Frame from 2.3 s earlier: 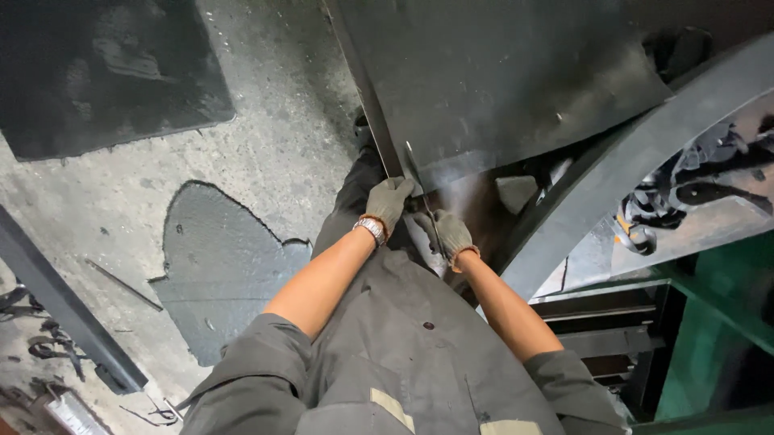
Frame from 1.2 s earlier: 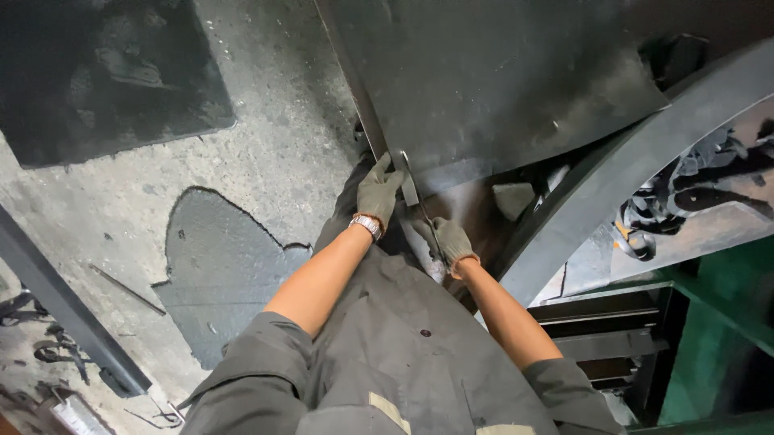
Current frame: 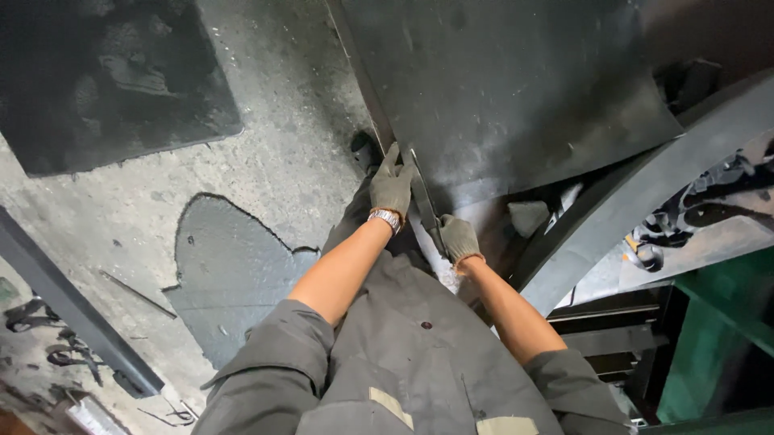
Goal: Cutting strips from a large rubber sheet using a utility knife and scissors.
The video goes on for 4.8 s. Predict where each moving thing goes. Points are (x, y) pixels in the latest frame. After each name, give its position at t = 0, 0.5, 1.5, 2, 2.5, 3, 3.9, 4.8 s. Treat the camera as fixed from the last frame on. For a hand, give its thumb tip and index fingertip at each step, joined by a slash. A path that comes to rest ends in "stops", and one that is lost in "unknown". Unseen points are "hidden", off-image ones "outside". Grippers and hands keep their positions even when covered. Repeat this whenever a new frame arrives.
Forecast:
large metal scissors: (429, 203) (423, 184) (424, 188) (416, 175) (418, 177) (412, 157) (408, 152) (407, 128)
narrow black rubber strip: (422, 205) (421, 204) (421, 200) (412, 199) (412, 194) (411, 187) (400, 163) (399, 145)
left hand: (410, 161)/(395, 147) (411, 172)/(395, 158) (402, 141)/(396, 136) (402, 141)/(395, 143) (394, 123)/(392, 136) (397, 134)/(397, 143) (385, 106)/(366, 88) (379, 75)/(361, 54)
right hand: (426, 221)/(439, 227) (426, 202)/(431, 209) (427, 202)/(435, 208) (417, 192)/(427, 197) (418, 194)/(429, 200) (416, 170)/(423, 176) (407, 167)/(422, 176) (403, 146)/(417, 158)

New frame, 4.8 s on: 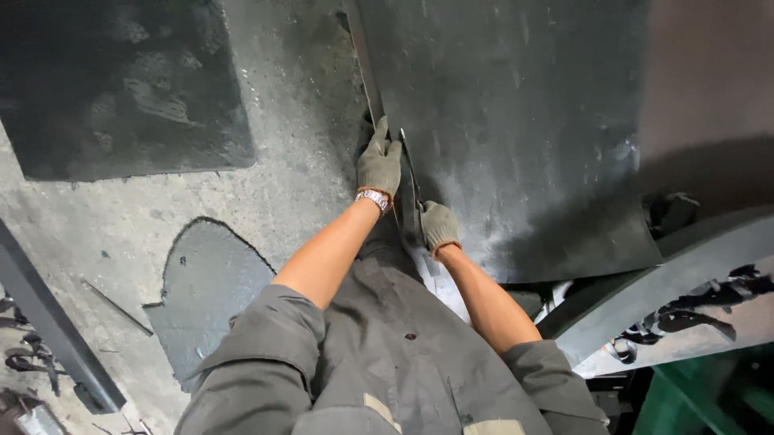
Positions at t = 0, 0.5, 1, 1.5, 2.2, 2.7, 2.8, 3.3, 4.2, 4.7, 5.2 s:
large metal scissors: (415, 185) (414, 183) (413, 174) (411, 175) (410, 155) (408, 157) (409, 159) (407, 136) (407, 134) (407, 124) (412, 124)
narrow black rubber strip: (408, 205) (404, 198) (403, 187) (405, 183) (401, 161) (398, 158) (400, 159) (402, 146) (398, 137) (400, 128) (403, 121)
left hand: (396, 142)/(381, 120) (396, 145)/(383, 125) (398, 132)/(381, 108) (393, 129)/(377, 106) (399, 120)/(384, 105) (389, 103)/(374, 81) (389, 100)/(374, 79) (396, 104)/(382, 86) (390, 81)/(375, 62) (398, 79)/(381, 62) (395, 61)/(380, 36)
right hand: (409, 202)/(422, 213) (413, 201)/(425, 209) (409, 190)/(422, 200) (411, 193)/(420, 200) (406, 173)/(417, 183) (409, 173)/(417, 182) (409, 173)/(417, 181) (406, 150)/(416, 161) (408, 151)/(418, 162) (405, 135)/(415, 145) (410, 139)/(422, 150)

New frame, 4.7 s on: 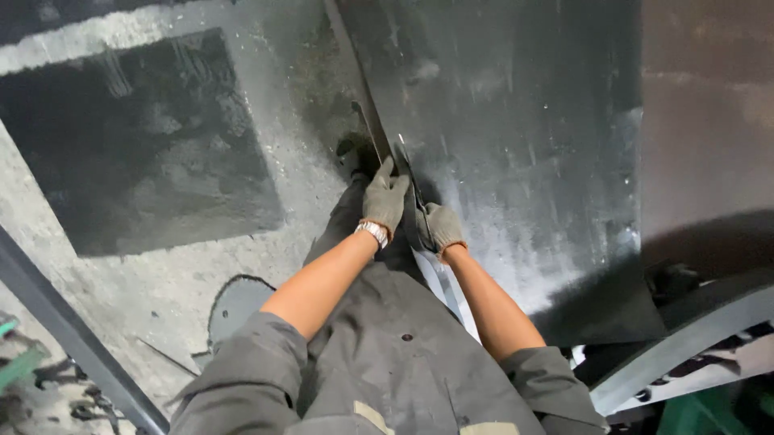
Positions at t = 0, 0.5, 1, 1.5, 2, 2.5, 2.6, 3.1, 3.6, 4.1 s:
large metal scissors: (416, 192) (421, 193) (425, 169) (424, 176) (425, 168) (422, 157) (425, 159) (428, 156) (419, 134) (421, 157)
narrow black rubber strip: (411, 214) (413, 207) (419, 193) (417, 189) (416, 182) (417, 175) (419, 177) (423, 177) (416, 159) (417, 175)
left hand: (406, 172)/(389, 152) (402, 154)/(387, 130) (412, 159)/(394, 135) (405, 136)/(389, 112) (404, 130)/(388, 105) (414, 126)/(394, 103) (410, 124)/(391, 101) (409, 115)/(394, 92) (411, 122)/(395, 100) (405, 117)/(388, 93)
right hand: (415, 205)/(425, 209) (420, 209)/(432, 215) (423, 185)/(433, 195) (421, 191)/(431, 198) (422, 185)/(434, 192) (427, 170)/(433, 177) (425, 179)/(433, 186) (427, 171)/(437, 180) (421, 153)/(430, 162) (419, 174)/(429, 181)

